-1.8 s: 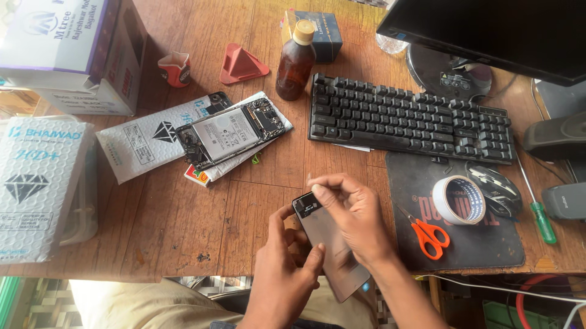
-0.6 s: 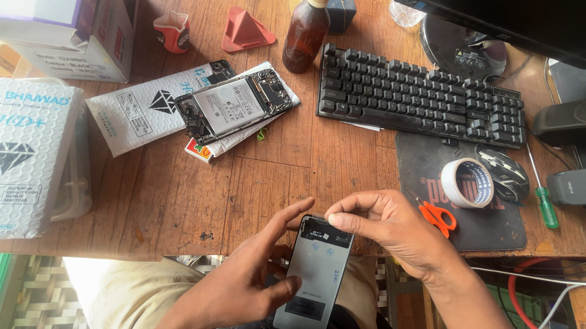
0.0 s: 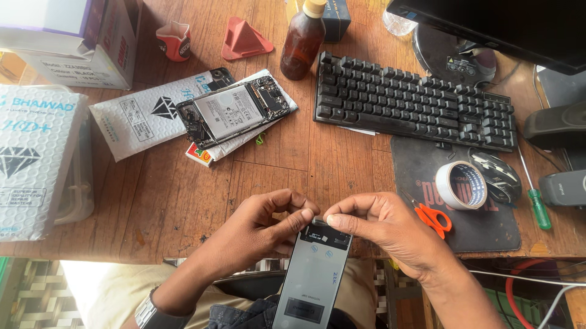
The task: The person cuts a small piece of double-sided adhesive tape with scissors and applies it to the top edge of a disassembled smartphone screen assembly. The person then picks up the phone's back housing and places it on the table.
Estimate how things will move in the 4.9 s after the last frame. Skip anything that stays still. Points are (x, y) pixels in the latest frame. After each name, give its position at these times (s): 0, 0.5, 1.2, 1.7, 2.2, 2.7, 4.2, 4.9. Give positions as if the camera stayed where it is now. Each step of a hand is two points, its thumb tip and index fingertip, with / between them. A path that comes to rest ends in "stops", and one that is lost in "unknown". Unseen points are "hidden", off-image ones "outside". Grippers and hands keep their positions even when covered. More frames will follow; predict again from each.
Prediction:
right hand: (336, 219)/(326, 221) (337, 216)/(328, 218) (339, 220)/(332, 216) (339, 223)/(333, 219) (338, 225)/(332, 222) (342, 230)/(336, 226) (347, 223)/(339, 225) (346, 224)/(340, 222)

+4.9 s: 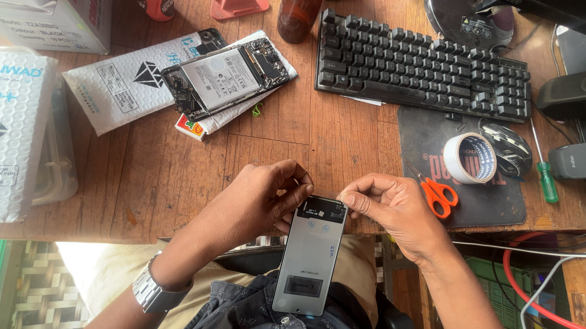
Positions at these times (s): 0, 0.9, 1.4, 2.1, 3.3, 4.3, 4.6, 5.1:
left hand: (310, 191)/(309, 189) (309, 191)/(309, 190) (311, 189)/(309, 189) (308, 188)/(306, 188) (304, 190)/(304, 195) (300, 192)/(299, 198) (300, 193)/(298, 199) (294, 199)/(294, 202)
right hand: (347, 199)/(341, 196) (355, 198)/(344, 198) (351, 203)/(343, 200) (349, 202)/(343, 198) (346, 205)/(338, 202) (344, 205)/(338, 202) (345, 204)/(337, 202) (340, 204)/(335, 206)

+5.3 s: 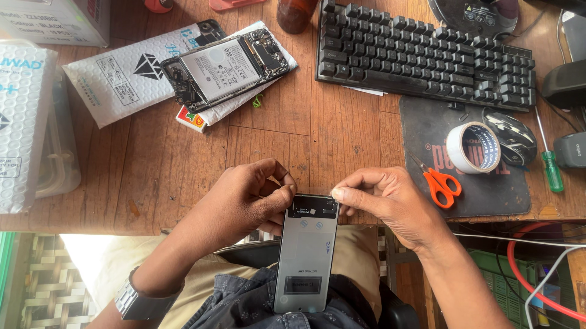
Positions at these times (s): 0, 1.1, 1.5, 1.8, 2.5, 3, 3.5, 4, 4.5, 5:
small strip of clear tape: (315, 195) (317, 191) (318, 191) (319, 190) (331, 195) (324, 184) (328, 193) (326, 192) (320, 200) (317, 200)
left hand: (292, 190)/(291, 194) (294, 182)/(295, 192) (294, 184)/(296, 192) (294, 184)/(294, 192) (289, 172)/(293, 193) (308, 225)/(291, 189) (307, 209)/(303, 190) (298, 195)/(306, 186) (295, 197)/(304, 190) (296, 202)/(304, 188)
right hand: (339, 195)/(334, 197) (342, 193)/(335, 188) (343, 189)/(335, 184) (348, 186)/(340, 182) (351, 199)/(346, 189) (355, 198)/(351, 188) (350, 217)/(356, 195) (349, 204)/(358, 198) (344, 211)/(364, 179) (339, 211)/(359, 179)

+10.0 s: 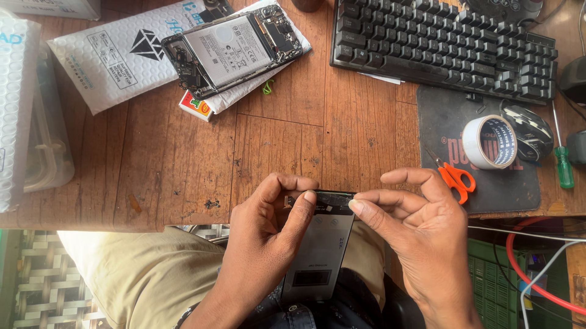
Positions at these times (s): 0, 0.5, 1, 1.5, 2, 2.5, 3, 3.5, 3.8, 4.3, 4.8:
small strip of clear tape: (333, 197) (334, 197) (334, 197) (334, 197) (333, 197) (334, 197) (335, 196) (332, 199) (333, 202) (339, 214) (345, 222)
left hand: (313, 198)/(313, 191) (314, 198)/(314, 191) (313, 198)/(313, 191) (315, 199)/(314, 194) (315, 199)/(314, 193) (313, 200)/(312, 186) (310, 197)/(314, 183) (307, 195)/(312, 181) (305, 197)/(313, 187) (309, 194)/(320, 197) (335, 228)/(334, 218)
right hand: (364, 206)/(385, 176) (364, 201)/(390, 183) (363, 198)/(391, 183) (363, 197)/(390, 184) (362, 199)/(389, 184) (364, 198)/(389, 185) (371, 202)/(395, 187) (370, 210)/(405, 195) (370, 216)/(409, 204) (367, 230)/(408, 221) (363, 228)/(402, 221)

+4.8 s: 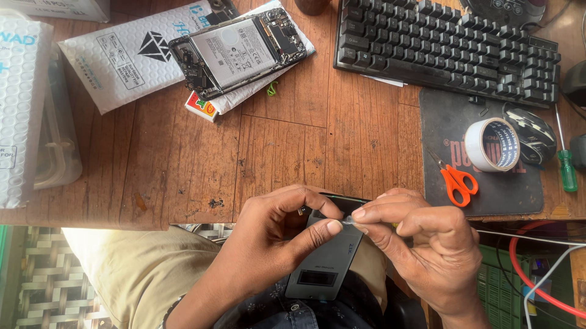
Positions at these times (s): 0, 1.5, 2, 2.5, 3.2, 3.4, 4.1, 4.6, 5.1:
smartphone screen assembly: (327, 249) (334, 250) (335, 252) (336, 252) (338, 254) (339, 253) (338, 252) (342, 252) (345, 249)
right hand: (366, 228)/(405, 220) (357, 233)/(352, 212) (360, 232)/(355, 223) (358, 231)/(355, 223) (362, 239)/(359, 232) (362, 242)/(359, 234) (362, 235)/(359, 227) (361, 236)/(358, 227) (364, 228)/(363, 222)

